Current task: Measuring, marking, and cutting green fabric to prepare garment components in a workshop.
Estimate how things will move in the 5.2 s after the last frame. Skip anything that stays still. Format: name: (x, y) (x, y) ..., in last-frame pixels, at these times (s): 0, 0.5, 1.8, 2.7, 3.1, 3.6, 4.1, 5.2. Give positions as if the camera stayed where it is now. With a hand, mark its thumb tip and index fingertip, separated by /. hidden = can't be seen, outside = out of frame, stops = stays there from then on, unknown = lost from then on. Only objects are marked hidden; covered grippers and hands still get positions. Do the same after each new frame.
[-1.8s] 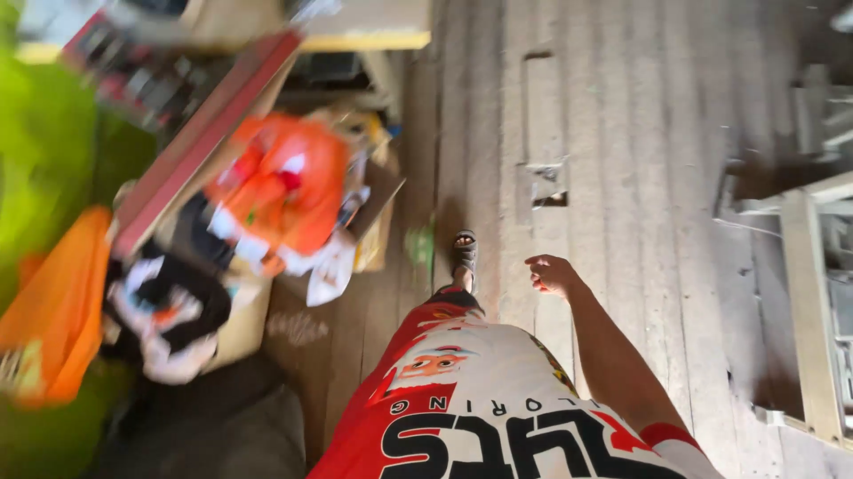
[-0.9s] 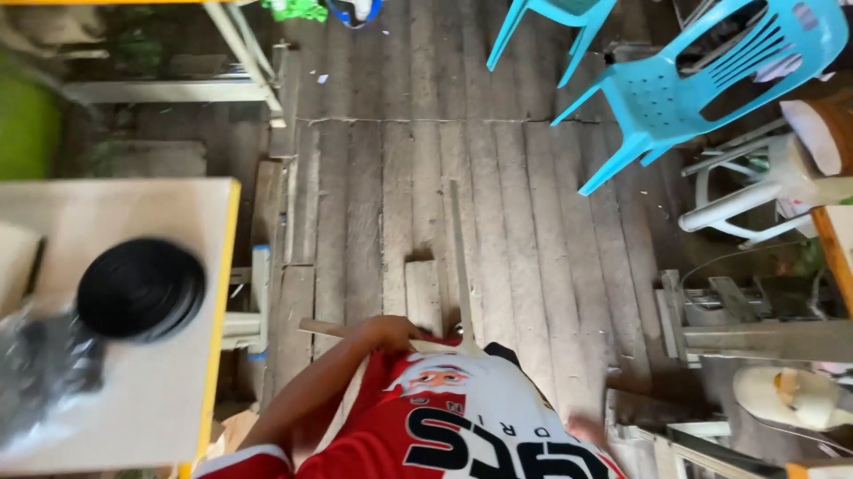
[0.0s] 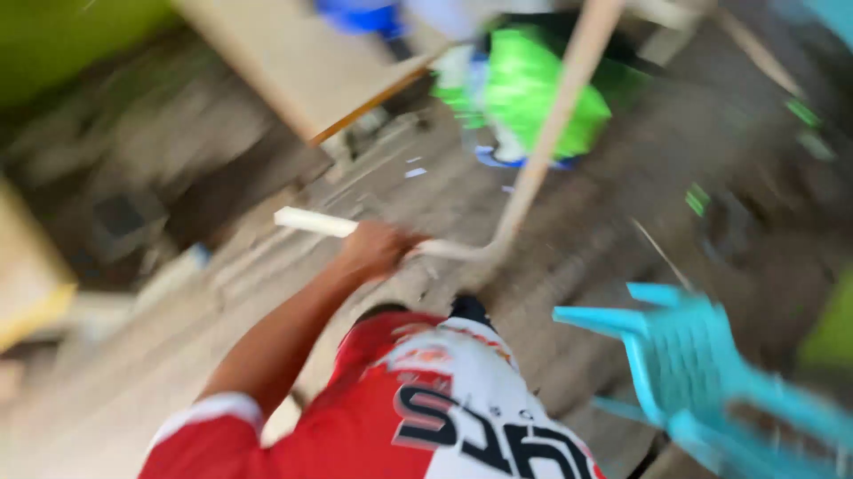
L-shaped tailor's square ruler: (536, 170) (44, 322) outside outside outside outside hidden hidden
left hand: (414, 242)/(427, 234) (157, 440)/(156, 420) outside outside outside outside outside outside

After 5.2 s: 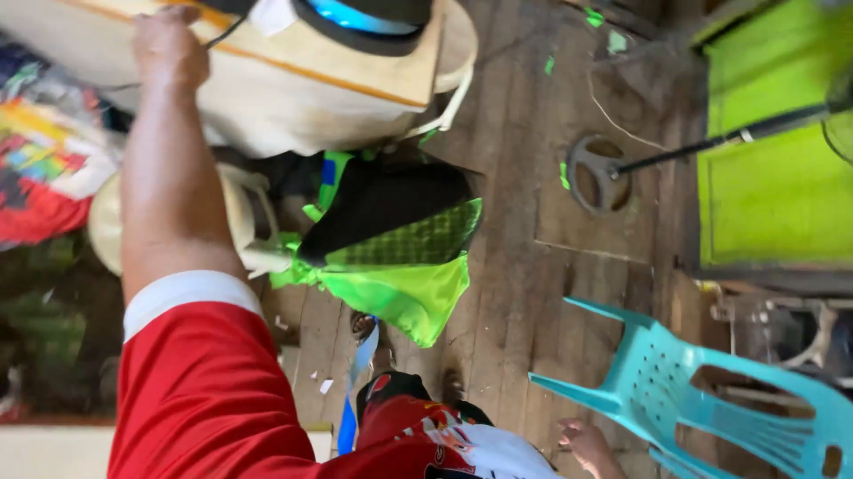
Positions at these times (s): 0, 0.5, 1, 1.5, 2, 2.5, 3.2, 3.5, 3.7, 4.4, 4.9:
orange straight ruler: (207, 15) outside outside outside outside outside outside outside outside outside outside
left hand: (189, 44)/(200, 10) (186, 32)/(206, 20) (451, 189)/(445, 201) outside outside outside outside outside outside outside outside
right hand: (560, 428)/(554, 424) (564, 390)/(559, 393) (594, 300)/(596, 310) (611, 83)/(603, 87) outside outside outside outside outside outside outside

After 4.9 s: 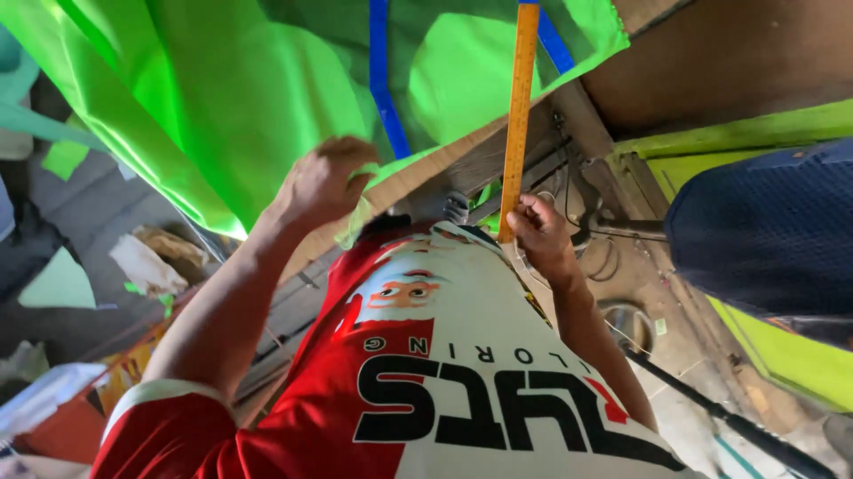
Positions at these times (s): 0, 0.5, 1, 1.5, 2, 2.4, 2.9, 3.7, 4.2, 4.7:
orange straight ruler: (518, 122) (461, 141) (449, 152) (465, 155) (474, 164) (508, 173) (468, 156) (449, 151) (400, 147) (394, 154)
green fabric with mesh and blue stripes: (300, 87) (236, 81) stops
left hand: (377, 177)/(382, 169) (393, 59)/(389, 18) (387, 89)/(392, 23) (385, 101)/(390, 24) (380, 102)/(387, 23) (382, 104)/(387, 25) (385, 103)/(389, 22) (384, 75)/(384, 46) (355, 80)/(354, 73) (373, 94)/(365, 66)
right hand: (512, 215)/(514, 205) (459, 231)/(464, 237) (448, 238)/(451, 226) (464, 238)/(463, 237) (463, 243)/(464, 244) (468, 248)/(471, 240) (458, 241)/(460, 227) (451, 236)/(454, 230) (428, 224)/(426, 220) (425, 229)/(426, 223)

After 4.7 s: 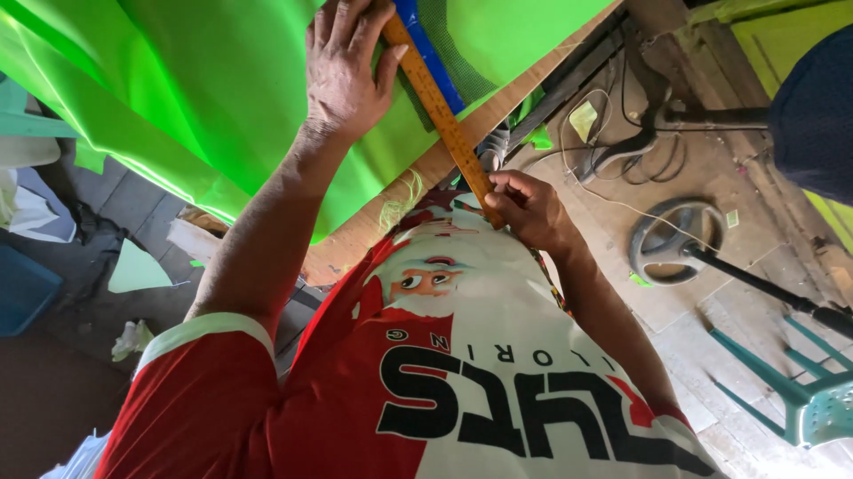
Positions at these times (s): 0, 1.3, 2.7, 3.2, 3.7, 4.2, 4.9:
orange straight ruler: (441, 114) (441, 109) (444, 123) (440, 124) (443, 126) stops
small orange tailor's chalk: hidden hidden hidden hidden hidden (523, 52) outside
left hand: (405, 41)/(389, 5) (411, 52)/outside (408, 58)/(392, 12) stops
right hand: (490, 196)/(487, 185) (487, 196)/(483, 186) (539, 226)/(541, 209) (537, 205)/(532, 206) (545, 208)/(540, 213) (519, 62)/(515, 61) (474, 6)/(475, 1)

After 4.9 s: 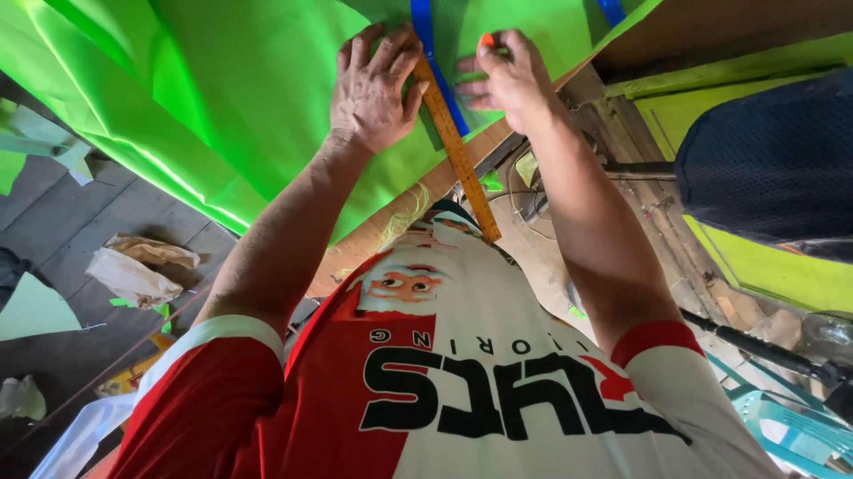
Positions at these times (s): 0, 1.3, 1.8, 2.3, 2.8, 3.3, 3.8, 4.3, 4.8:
small orange tailor's chalk: (488, 41) (485, 141) (485, 177) (482, 149) (481, 139) (477, 140) (470, 136) stops
left hand: (427, 85)/(418, 47) (433, 87)/(420, 41) (430, 84)/(414, 50) (428, 86)/(414, 53) (423, 96)/(432, 84) (447, 137)/(451, 123) (444, 126)/(454, 123) stops
right hand: (482, 50)/(480, 46) (498, 138)/(492, 130) (494, 182)/(492, 178) (493, 151)/(491, 155) (486, 138)/(486, 137) (485, 138)/(485, 134) (482, 138)/(479, 137) stops

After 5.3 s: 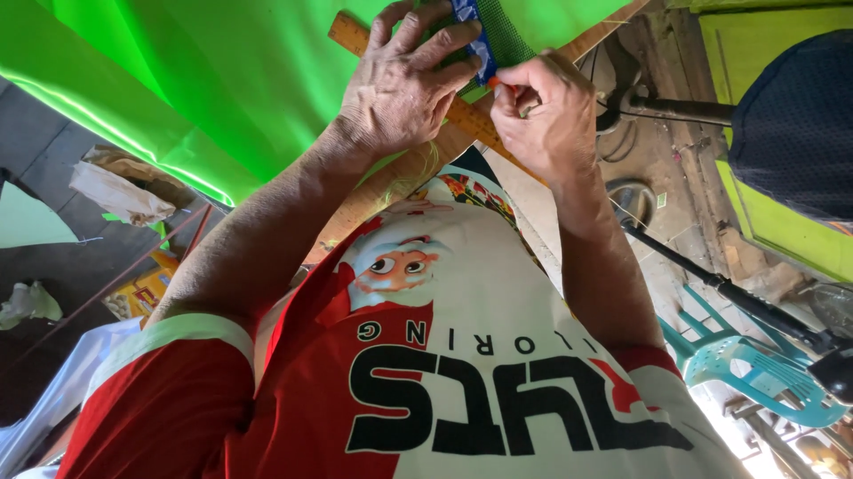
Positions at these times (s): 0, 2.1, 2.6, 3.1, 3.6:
small orange tailor's chalk: (494, 82) outside outside outside outside
right hand: (509, 86)/(509, 87) outside outside outside outside

